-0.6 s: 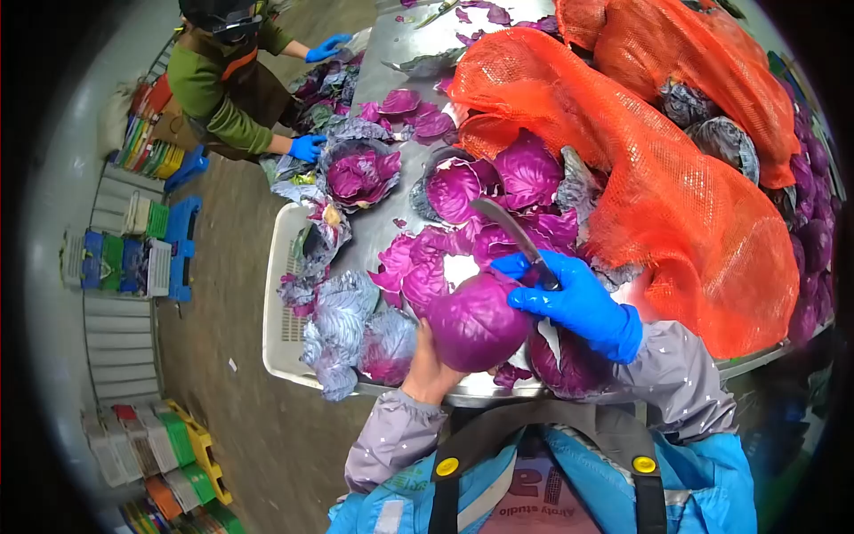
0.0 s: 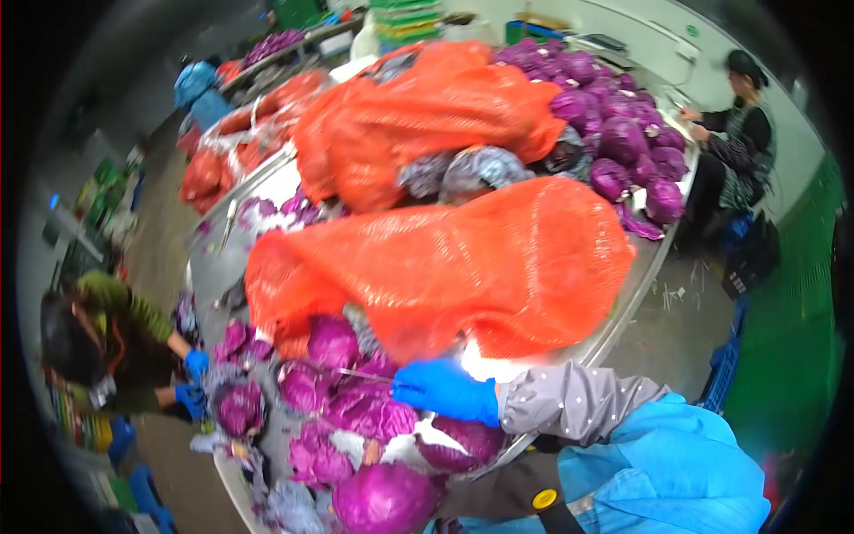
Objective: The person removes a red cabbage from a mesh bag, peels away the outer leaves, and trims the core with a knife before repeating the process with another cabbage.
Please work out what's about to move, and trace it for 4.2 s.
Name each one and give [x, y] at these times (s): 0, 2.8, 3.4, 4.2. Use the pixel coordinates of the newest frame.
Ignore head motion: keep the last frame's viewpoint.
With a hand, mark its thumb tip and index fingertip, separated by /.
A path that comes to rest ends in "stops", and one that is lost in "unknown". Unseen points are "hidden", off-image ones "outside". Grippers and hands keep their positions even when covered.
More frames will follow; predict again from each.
curved knife: [363, 375] hidden [611, 363] [586, 369]
pile of loose cabbage leaves: [340, 427] hidden [332, 420] [295, 382]

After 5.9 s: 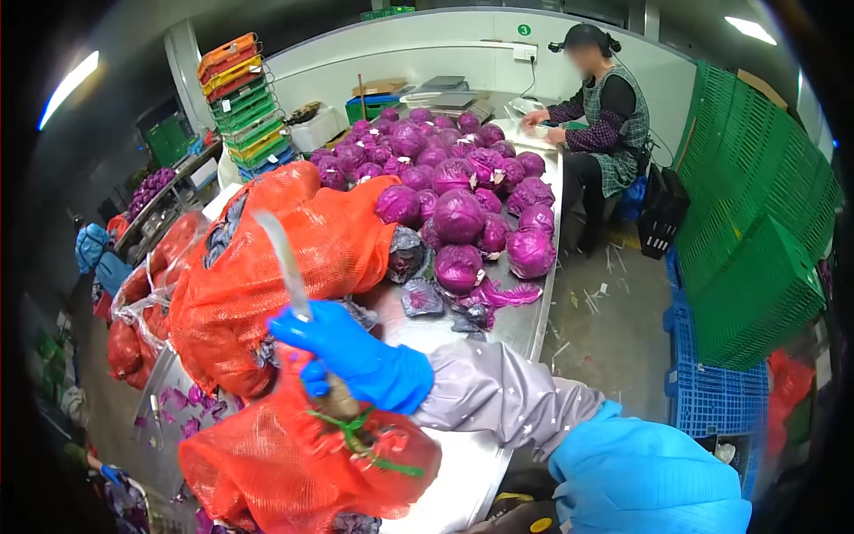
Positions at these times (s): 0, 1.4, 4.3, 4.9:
curved knife: [299, 302] [369, 403] hidden outside
orange mesh bag: [304, 454] [319, 395] stops
left hand: outside/[280, 533] outside outside outside
right hand: [275, 321]/[294, 338] [376, 429]/[364, 408] outside outside

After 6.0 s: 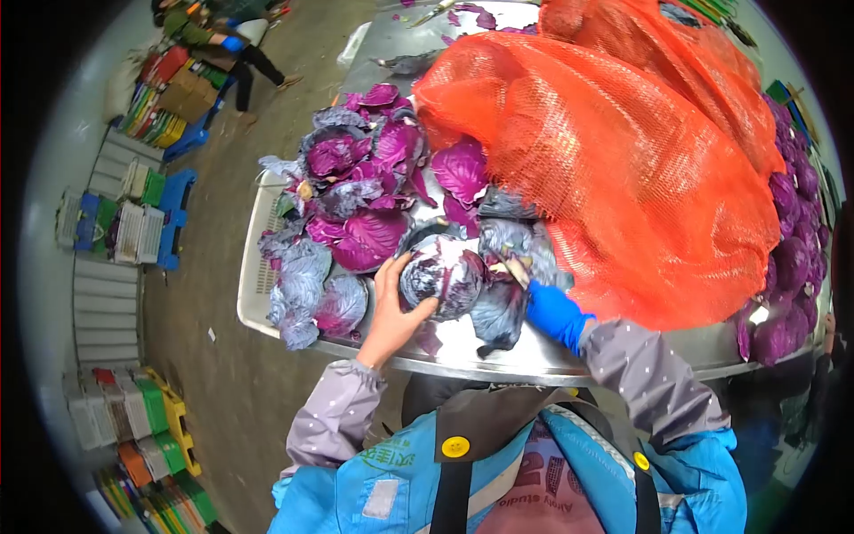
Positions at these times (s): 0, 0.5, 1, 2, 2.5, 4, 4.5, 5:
curved knife: [520, 275] [448, 253] [268, 238] [373, 221] [430, 214] [426, 215] [481, 261] [417, 253]
red cabbage: [442, 278] [413, 316] [410, 316] [417, 266] [407, 287] [413, 288] [413, 297] [422, 283]
pile of loose cabbage leaves: [340, 234] [340, 234] [264, 252] [280, 239] stops
left hand: [433, 304]/[403, 254] [426, 346]/[382, 300] [438, 350]/[399, 308] [449, 273]/[402, 239] [418, 310]/[386, 261] [435, 325]/[384, 269] [433, 316]/[379, 274] [449, 291]/[395, 252]
right hand: [523, 302]/[528, 295] [473, 266]/[475, 261] [284, 248]/[292, 237] [458, 256]/[439, 222] [435, 237]/[436, 218] [441, 231]/[437, 218] [481, 279]/[483, 257] [454, 284]/[427, 251]

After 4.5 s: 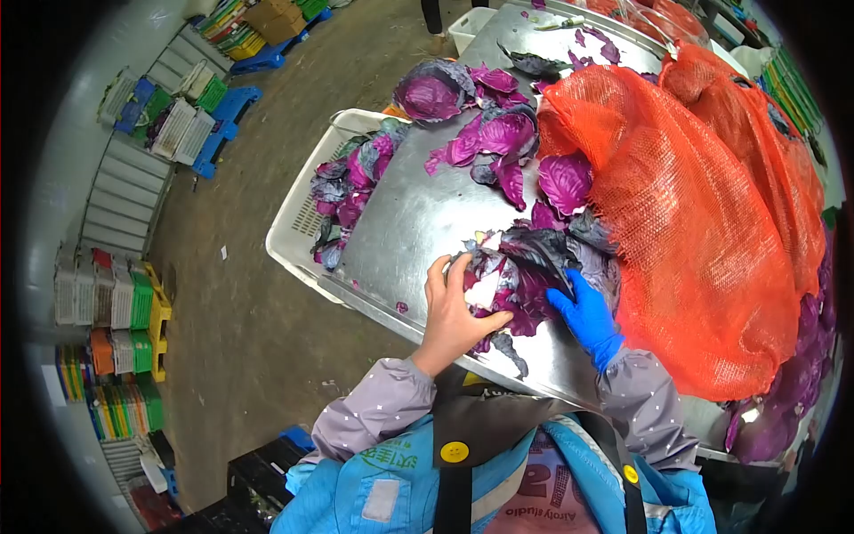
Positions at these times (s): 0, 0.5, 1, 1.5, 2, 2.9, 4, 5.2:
curved knife: [556, 278] [513, 250] [543, 224] [557, 298] [507, 265] [539, 221] [491, 249] [555, 235]
red cabbage: [491, 291] [505, 281] [509, 281] [481, 284] [493, 282] [495, 280] [486, 275] [502, 300]
left hand: [502, 316]/[465, 256] [526, 297]/[491, 241] [524, 310]/[499, 250] [491, 309]/[447, 255] [517, 302]/[474, 247] [496, 311]/[474, 243] [511, 285]/[471, 242] [507, 330]/[479, 276]
right hand: [552, 295]/[558, 275] [536, 293]/[524, 252] [550, 249]/[556, 235] [547, 331]/[547, 325] [538, 311]/[522, 265] [545, 252]/[546, 243] [532, 290]/[509, 246] [554, 260]/[555, 265]

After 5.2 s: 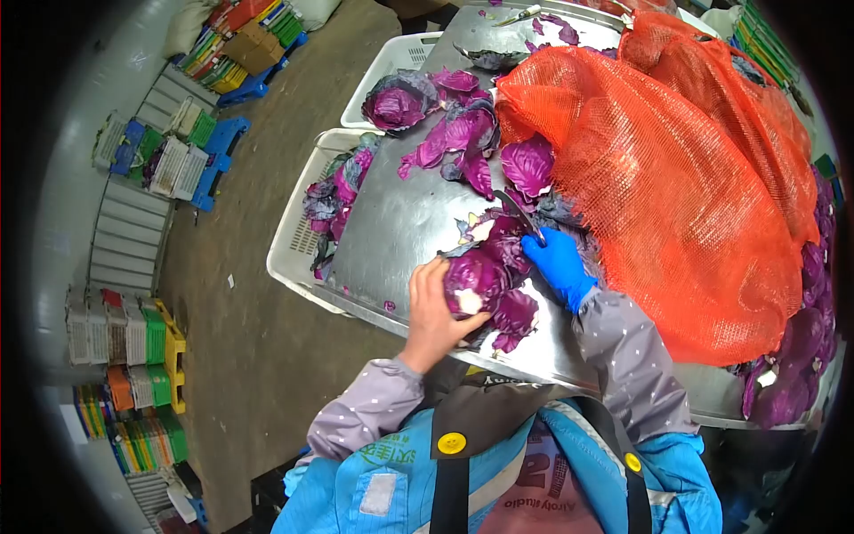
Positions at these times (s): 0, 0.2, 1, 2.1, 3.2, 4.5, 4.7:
curved knife: [523, 218] [511, 226] [477, 264] hidden [521, 214] [530, 301] [588, 273]
red cabbage: [474, 284] [462, 287] [464, 283] [455, 275] [483, 294] [474, 263] [464, 256]
left hand: [483, 313]/[447, 264] [478, 316]/[436, 264] [484, 306]/[449, 246] [458, 282]/[425, 242] [490, 327]/[473, 247] [441, 251]/[455, 240] [416, 238]/[460, 235]
right hand: [524, 241]/[529, 247] [508, 250]/[512, 252] [484, 293]/[483, 259] [517, 252]/[525, 251] [513, 253]/[523, 231] [532, 313]/[533, 297] [572, 298]/[577, 290]

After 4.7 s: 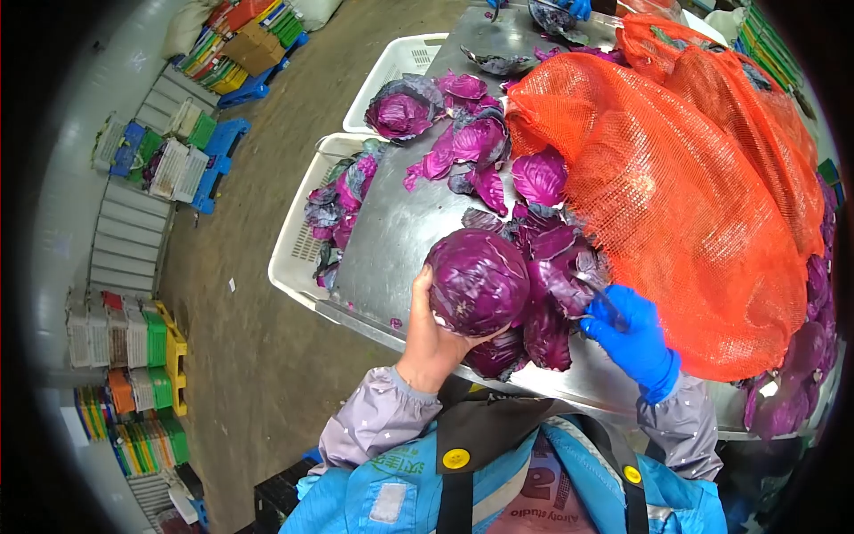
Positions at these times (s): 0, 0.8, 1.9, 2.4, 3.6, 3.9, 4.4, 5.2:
curved knife: [603, 300] [613, 260] [592, 271] [597, 287] [591, 276] [582, 278] [607, 274] [647, 268]
red cabbage: [476, 282] [508, 273] [558, 274] [559, 302] [564, 311] [570, 313] [567, 329] [538, 312]
left hand: [428, 264]/[472, 258] [452, 256]/[506, 252] [559, 310]/[526, 241] [554, 336]/[536, 266] [564, 343]/[547, 282] [579, 341]/[562, 280] [574, 361]/[567, 302] [544, 337]/[527, 276]
right hand: [586, 325]/[591, 317] [582, 311]/[588, 257] [581, 303]/[589, 273] [596, 332]/[600, 300] [603, 316]/[602, 283] [593, 311]/[591, 279] [597, 287]/[598, 270] [632, 305]/[654, 267]

